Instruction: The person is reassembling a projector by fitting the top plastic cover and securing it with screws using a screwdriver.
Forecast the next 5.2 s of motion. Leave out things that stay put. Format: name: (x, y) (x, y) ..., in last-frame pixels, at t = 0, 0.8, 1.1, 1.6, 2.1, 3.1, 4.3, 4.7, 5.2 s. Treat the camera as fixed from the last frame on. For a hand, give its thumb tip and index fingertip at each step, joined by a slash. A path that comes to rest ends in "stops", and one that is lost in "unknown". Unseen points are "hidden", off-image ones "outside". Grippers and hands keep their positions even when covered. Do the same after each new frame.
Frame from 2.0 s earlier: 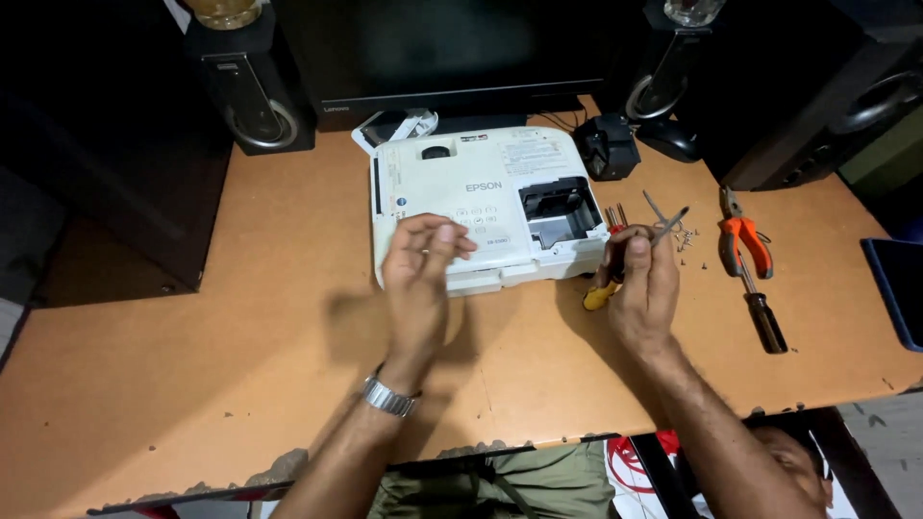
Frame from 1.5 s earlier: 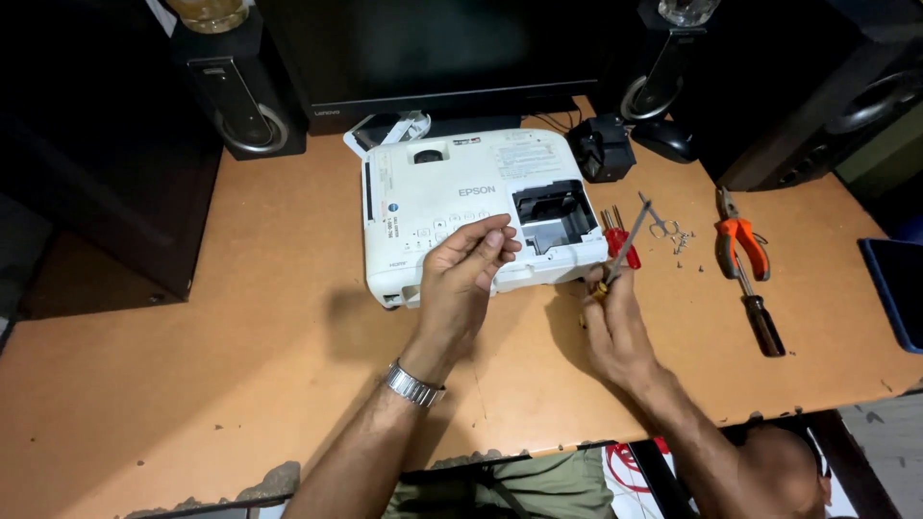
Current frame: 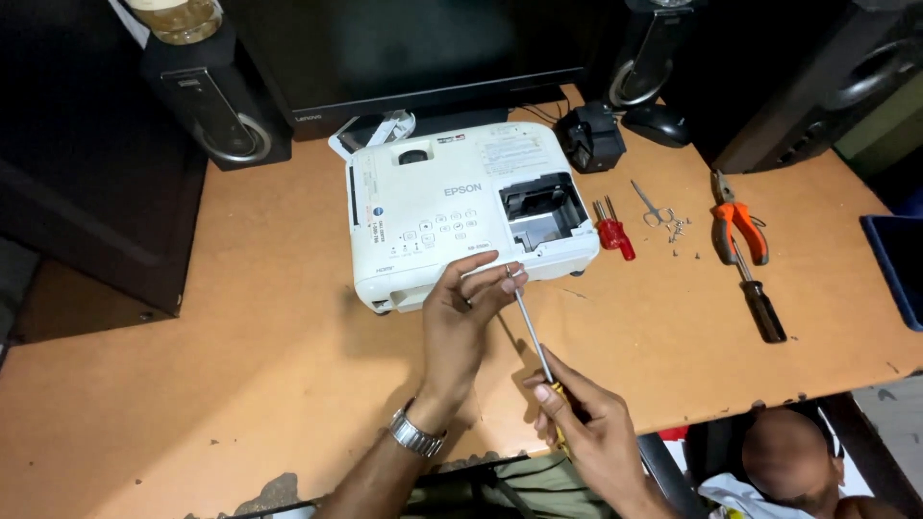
left hand: (512, 282)/(498, 257) (529, 293)/(519, 286) (527, 291)/(518, 284) (521, 291)/(516, 281) (525, 283)/(533, 291) (519, 282)/(539, 291) (521, 279)/(538, 283) (526, 279)/(525, 300) (509, 280)/(527, 239)
right hand: (541, 391)/(538, 345) (546, 382)/(525, 365) (545, 382)/(531, 349) (541, 382)/(533, 342) (552, 365)/(524, 350) (532, 331)/(518, 338) (563, 367)/(519, 368) (557, 416)/(560, 356) (552, 405)/(554, 352)

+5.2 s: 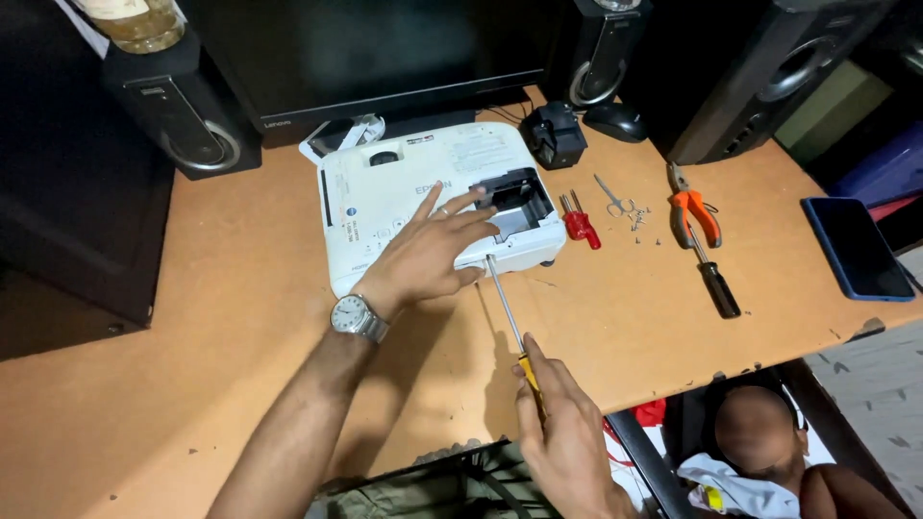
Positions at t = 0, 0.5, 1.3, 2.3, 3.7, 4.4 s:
yellow-handled screwdriver: (525, 363) (518, 365) (622, 354) (718, 209) (701, 195) (708, 190)
orange-handled pliers: (689, 203) (689, 203) (689, 203) (687, 194) (678, 182) (678, 183)
right hand: (528, 388)/(528, 338) (527, 375)/(507, 346) (615, 344)/(606, 360) (684, 228)/(699, 219) (668, 206)/(663, 198) (681, 196)/(671, 188)

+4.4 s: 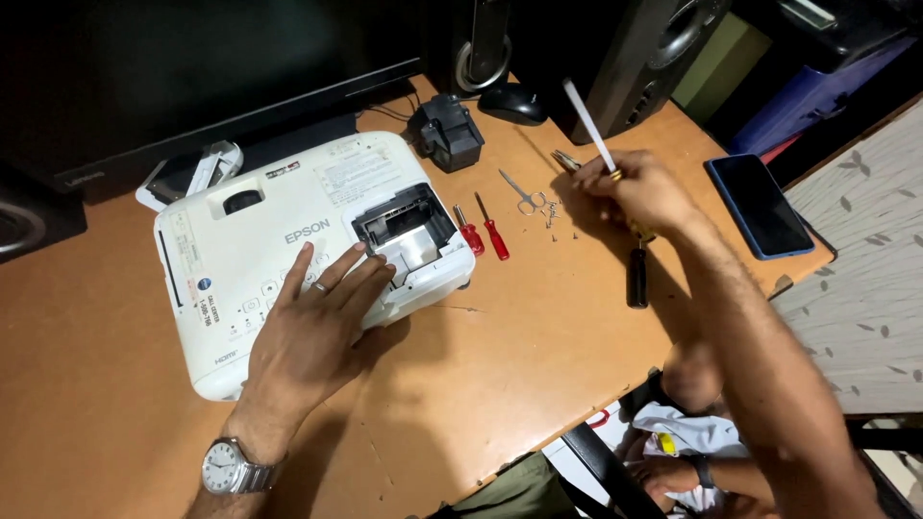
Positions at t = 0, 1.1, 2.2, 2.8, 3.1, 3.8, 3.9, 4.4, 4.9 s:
yellow-handled screwdriver: (616, 176) (593, 188) (665, 161) (633, 178) (615, 180) (590, 196) (586, 198) (606, 189) (603, 211)
orange-handled pliers: (584, 176) (579, 176) (615, 161) (591, 174) (581, 177) (576, 176) (576, 177) (577, 179) (584, 181)
right hand: (590, 187)/(578, 178) (572, 202)/(565, 195) (630, 179)/(639, 182) (597, 190)/(608, 200) (586, 192)/(603, 200) (576, 200)/(570, 204) (569, 199)/(576, 215) (589, 201)/(583, 210) (581, 219)/(583, 228)

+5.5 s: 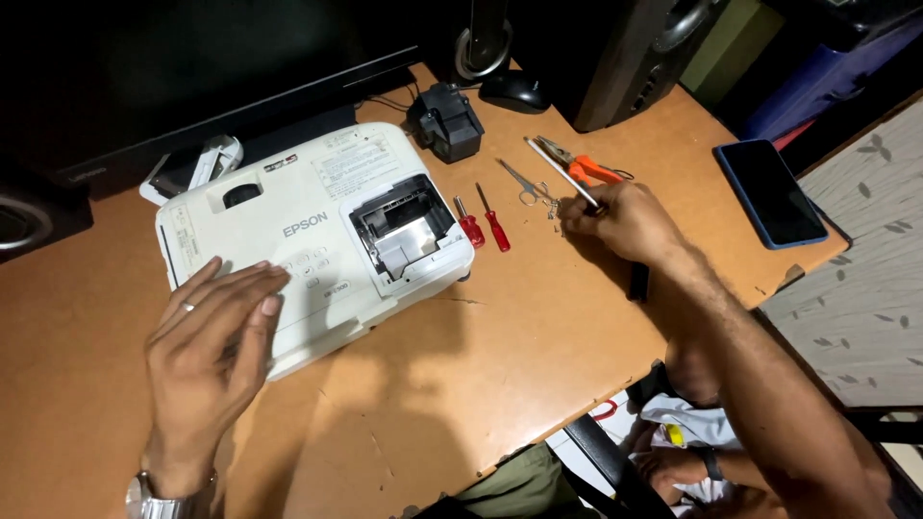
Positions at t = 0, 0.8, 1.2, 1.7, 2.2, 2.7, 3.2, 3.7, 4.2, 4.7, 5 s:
yellow-handled screwdriver: (594, 205) (603, 192) (531, 302) (498, 329) (495, 309) (554, 282) (554, 267) (545, 264) (545, 264) (526, 243) (527, 225)
left hand: (269, 298)/(283, 284) (308, 317)/(322, 306) (469, 337)/(467, 311) (436, 337)/(449, 327) (398, 319)/(410, 313) (402, 320)/(416, 315) (423, 332)/(431, 334) (425, 338)/(433, 341) (426, 347)/(441, 347) (430, 329)/(442, 324) (416, 320)/(426, 299)
right hand: (566, 221)/(567, 224) (577, 191)/(569, 197) (496, 301)/(501, 316) (481, 314)/(467, 343) (501, 318)/(475, 310) (519, 287)/(497, 268) (528, 282)/(502, 290) (522, 279)/(502, 289) (519, 281)/(504, 293) (482, 277)/(478, 291) (485, 258)/(475, 275)

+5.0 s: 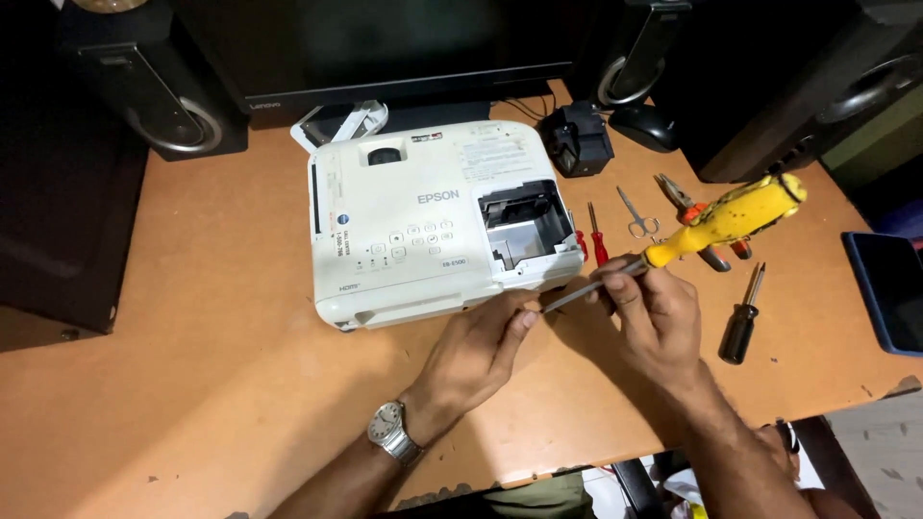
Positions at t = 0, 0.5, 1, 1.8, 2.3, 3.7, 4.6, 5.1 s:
yellow-handled screwdriver: (666, 251) (665, 248) (676, 243) (618, 209) (597, 201) (552, 190) (563, 201) (560, 203)
left hand: (528, 311)/(536, 295) (526, 313)/(538, 307) (529, 315)/(523, 276) (520, 280)/(514, 261) (521, 281)/(515, 262) (519, 281)/(513, 264) (523, 268)/(516, 270) (510, 284)/(510, 264)
right hand: (614, 271)/(596, 285) (610, 266)/(594, 282) (613, 256)/(600, 279) (567, 233)/(564, 245) (552, 224)/(553, 242) (520, 237)/(535, 248) (563, 186)/(562, 78) (540, 194)/(606, 139)

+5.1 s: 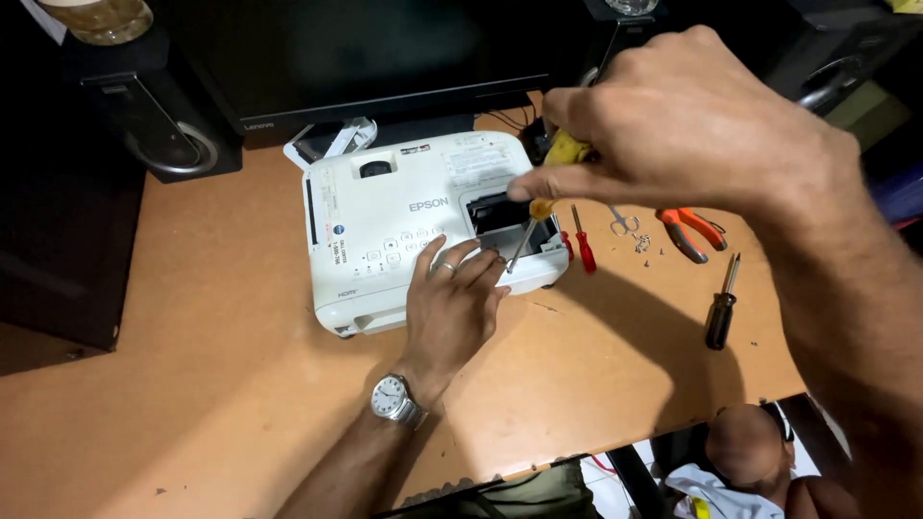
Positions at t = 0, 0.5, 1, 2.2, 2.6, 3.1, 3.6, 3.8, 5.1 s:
yellow-handled screwdriver: (544, 202) (540, 190) (554, 203) (759, 202) (762, 247) (767, 239) (690, 231) (675, 229) (651, 270)
left hand: (503, 283)/(502, 264) (502, 284)/(505, 266) (502, 283)/(502, 268) (504, 282)/(505, 265) (510, 280)/(509, 262) (521, 293)/(518, 264) (541, 308)/(535, 281) (529, 300)/(536, 288) (521, 293)/(533, 295)
right hand: (525, 195)/(582, 142) (538, 171)/(538, 128) (539, 189)/(599, 137) (781, 178)/(843, 157) (787, 233)/(834, 216) (789, 219)/(842, 203) (719, 196)/(774, 171) (706, 194)/(756, 169) (668, 273)/(710, 234)

